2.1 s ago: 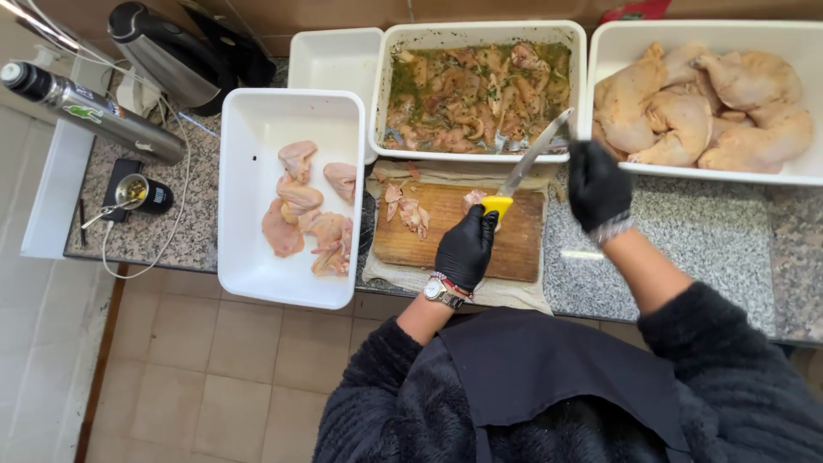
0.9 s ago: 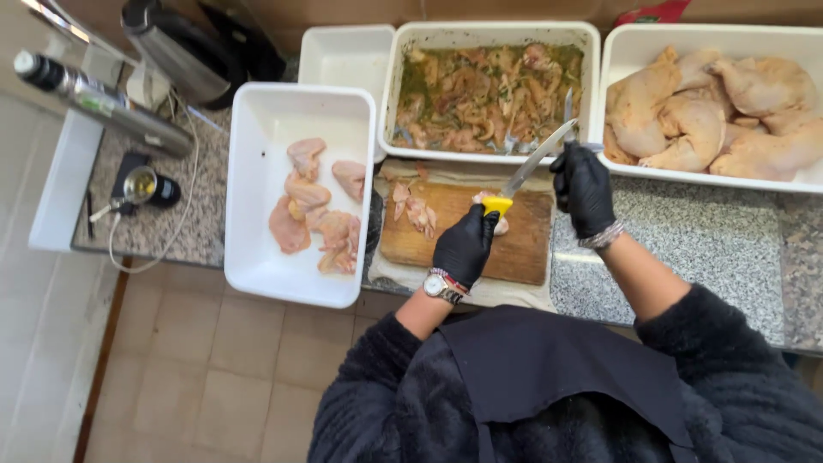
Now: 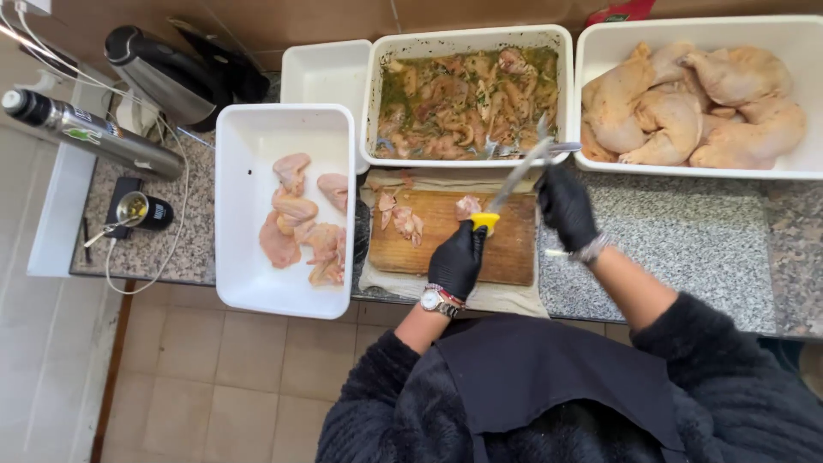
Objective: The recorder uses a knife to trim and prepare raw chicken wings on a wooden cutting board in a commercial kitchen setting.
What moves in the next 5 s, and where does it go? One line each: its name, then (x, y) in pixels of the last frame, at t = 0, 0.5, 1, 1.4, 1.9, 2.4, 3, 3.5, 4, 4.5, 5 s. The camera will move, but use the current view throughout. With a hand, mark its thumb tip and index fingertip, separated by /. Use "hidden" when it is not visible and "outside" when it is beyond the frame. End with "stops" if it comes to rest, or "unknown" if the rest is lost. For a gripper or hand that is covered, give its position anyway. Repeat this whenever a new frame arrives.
yellow-handled knife: (507, 190) (519, 235) (524, 269) (515, 262) stops
small black-handled paring knife: (544, 152) (597, 200) (533, 223) (538, 221) (532, 220) (527, 231) (544, 233) (526, 236) (512, 246) (505, 245) (497, 246)
raw chicken wing: (468, 206) (468, 206) (468, 206) (451, 208) (479, 222) (480, 213) (469, 226) (460, 211) stops
left hand: (484, 229)/(477, 218) (508, 263)/(499, 266) (548, 265)/(534, 263) (481, 232)/(468, 214) (466, 232)/(459, 227) (475, 226)/(480, 223) (474, 219)/(479, 212) (473, 232)/(468, 230) (472, 228)/(466, 228) (478, 231)/(467, 225) (473, 235)/(467, 225)
right hand: (554, 171)/(544, 187) (602, 210)/(585, 227) (539, 235)/(536, 248) (540, 229)/(536, 247) (538, 232)/(533, 242) (529, 248)/(532, 245) (552, 244)/(549, 246) (532, 247)/(540, 245) (517, 254)/(528, 252) (511, 255)/(518, 253) (505, 257)/(512, 254)

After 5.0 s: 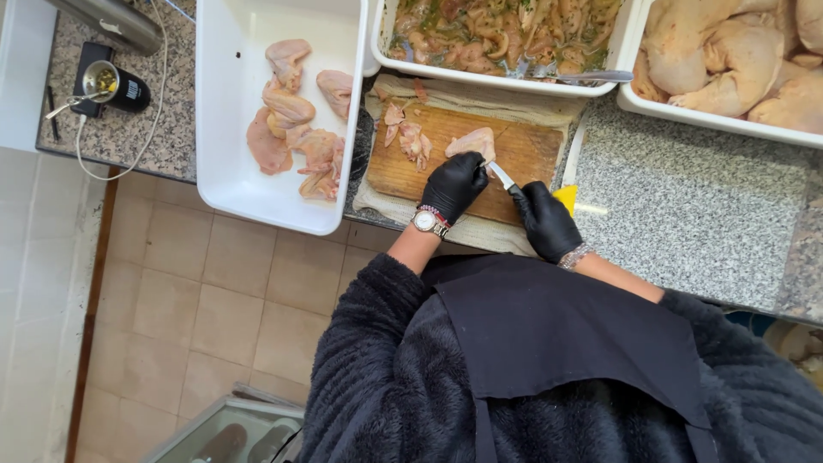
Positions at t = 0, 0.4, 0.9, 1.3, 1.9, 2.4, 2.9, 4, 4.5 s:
small black-handled paring knife: (509, 185) (501, 178) (538, 151) (511, 188) (503, 199) (505, 196) (501, 189) (483, 175) (516, 153)
raw chicken wing: (476, 144) (471, 155) (466, 155) (465, 162) (462, 165) (463, 164) (448, 159) (460, 155) (464, 158)
left hand: (485, 170)/(479, 159) (478, 178)/(473, 171) (484, 173)/(460, 167) (473, 185)/(462, 178) (471, 195)/(464, 190) (477, 196)/(473, 188) (474, 192)/(466, 176) (470, 192)/(468, 184) (470, 189)/(478, 160)
right hand: (517, 199)/(524, 196) (505, 183)/(513, 181) (539, 160)/(551, 159) (518, 194)/(528, 192) (511, 207)/(519, 207) (511, 204)/(520, 202) (510, 196)/(515, 190) (490, 178)/(500, 176) (514, 172)/(533, 156)

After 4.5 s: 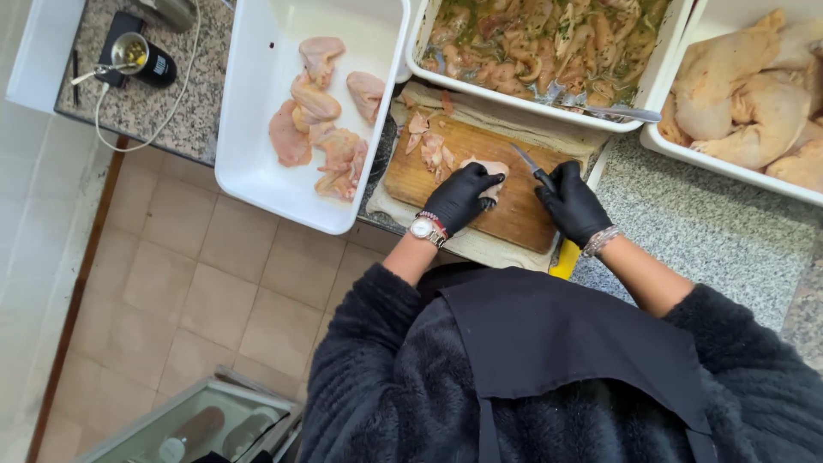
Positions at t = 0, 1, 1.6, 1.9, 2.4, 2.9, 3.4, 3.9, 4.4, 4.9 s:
small black-handled paring knife: (539, 174) (520, 186) (531, 185) (528, 187) (528, 192) (527, 189) (516, 205) (559, 188) (539, 193) (556, 188)
raw chicken wing: (490, 172) (493, 164) (507, 178) (497, 168) (510, 191) (512, 186) (513, 181) (497, 174) (497, 179) (505, 188)
left hand: (491, 203)/(502, 176) (495, 181)/(493, 187) (509, 181)/(508, 190) (503, 192)/(495, 191) (511, 187)/(512, 180) (516, 175)/(516, 168) (516, 171)/(515, 168) (429, 136)/(429, 133) (478, 172)/(480, 168) (493, 196)/(491, 173)
right hand: (536, 191)/(555, 179) (528, 194)/(531, 193) (539, 193)/(543, 196) (537, 195)/(540, 195) (535, 190)/(538, 201) (532, 187)/(534, 195) (526, 201)/(526, 211) (564, 201)/(558, 205) (544, 200)/(552, 196) (558, 197)/(566, 197)

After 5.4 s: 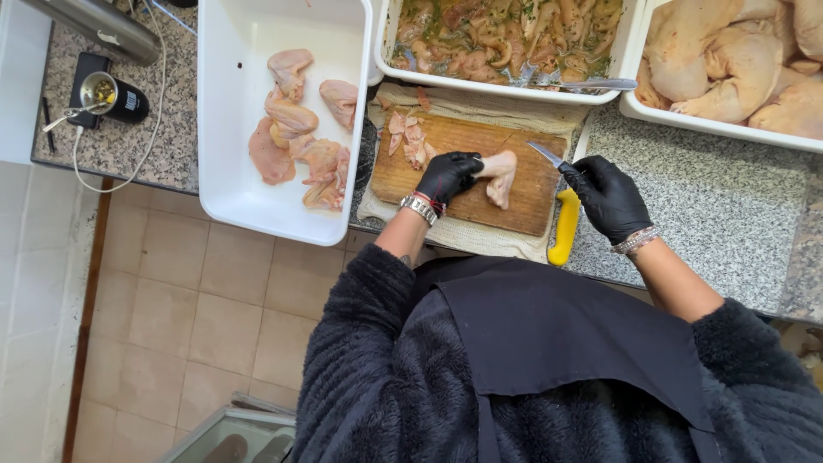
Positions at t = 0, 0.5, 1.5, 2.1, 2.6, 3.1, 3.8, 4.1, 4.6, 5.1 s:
small black-handled paring knife: (561, 163) (553, 173) (518, 190) (555, 194) (516, 207) (525, 207) (592, 182) (586, 180) (536, 178) (527, 180)
raw chicken wing: (499, 172) (501, 144) (501, 149) (502, 149) (512, 147) (515, 154) (542, 156) (521, 178) (496, 173) (502, 176)
left hand: (477, 165)/(479, 158) (493, 183)/(482, 172) (499, 183)/(491, 178) (426, 143)/(419, 140) (512, 168)/(494, 133) (483, 153)/(486, 157) (524, 158)/(532, 144) (517, 166)/(506, 170) (486, 174)/(503, 168) (489, 170)/(504, 168)
right hand: (563, 177)/(573, 175) (551, 193)/(566, 183) (522, 204)/(526, 200) (562, 211)/(571, 200) (531, 217)/(533, 207) (537, 211)/(537, 204) (599, 196)/(609, 188) (590, 189)/(597, 190) (543, 192)/(550, 183) (535, 192)/(540, 186)

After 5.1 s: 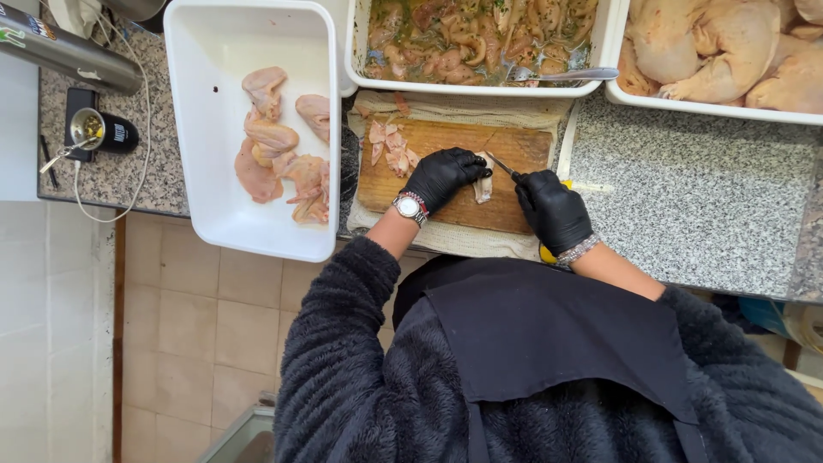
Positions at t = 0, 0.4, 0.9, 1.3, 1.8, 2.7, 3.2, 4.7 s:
small black-handled paring knife: (514, 176) (508, 171) (530, 197) (537, 189) (507, 172) stops
raw chicken wing: (482, 180) (484, 180) (477, 182) (465, 194) (465, 194) (396, 52) outside hidden
metal fork: (571, 76) (571, 76) (571, 76) (571, 76) (571, 76) (531, 23) hidden hidden
left hand: (472, 172)/(487, 168) (472, 172)/(486, 170) (467, 170)/(479, 169) (515, 174)/(518, 161) (416, 141)/(424, 131) (414, 86)/(406, 79) (421, 14)/outside (264, 198)/(266, 192)
right hand: (519, 192)/(523, 185) (514, 185)/(510, 174) (537, 220)/(534, 206) (553, 206)/(555, 204) (515, 199)/(516, 184) (559, 12)/(557, 14) outside (599, 68)/(598, 60)

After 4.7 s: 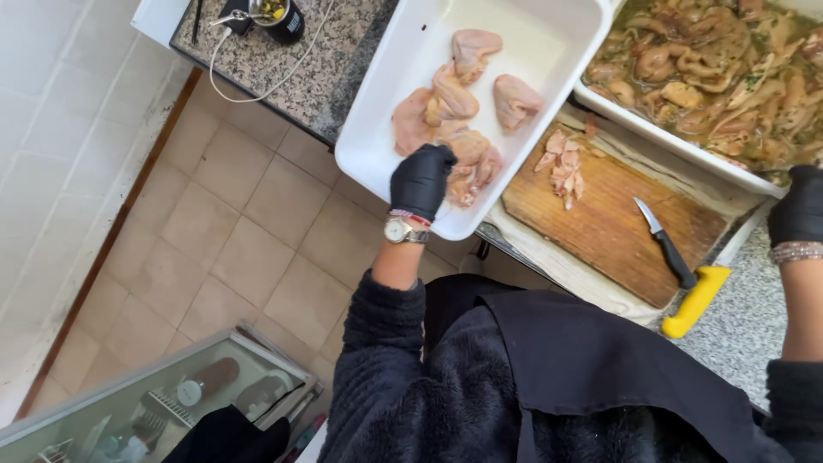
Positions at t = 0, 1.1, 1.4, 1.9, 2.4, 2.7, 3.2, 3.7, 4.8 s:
yellow-handled knife: (710, 280) (710, 280) (710, 280) (710, 280) (732, 302) (660, 251) (625, 235) (619, 234) (743, 256)
small black-handled paring knife: (665, 243) (665, 243) (666, 228) (689, 214) stops
raw chicken wing: (468, 180) (592, 200) (594, 213) (614, 199) (616, 195) (616, 195) (624, 187) (612, 184) (585, 172)
left hand: (445, 160)/(450, 157) (602, 178)/(596, 171) (594, 217)/(598, 211) (611, 229)/(608, 227) (621, 223)/(612, 212) (607, 222)/(591, 215) (599, 223)/(590, 220) (604, 225)/(594, 224) (608, 200)/(589, 171)
right hand: (794, 190)/(798, 183) (693, 278)/(714, 289) (668, 252)/(692, 251) (686, 295)/(710, 299) (701, 337)/(728, 331) (655, 288)/(678, 282) (625, 263)/(648, 256) (617, 262)/(638, 255) (738, 284)/(773, 277)

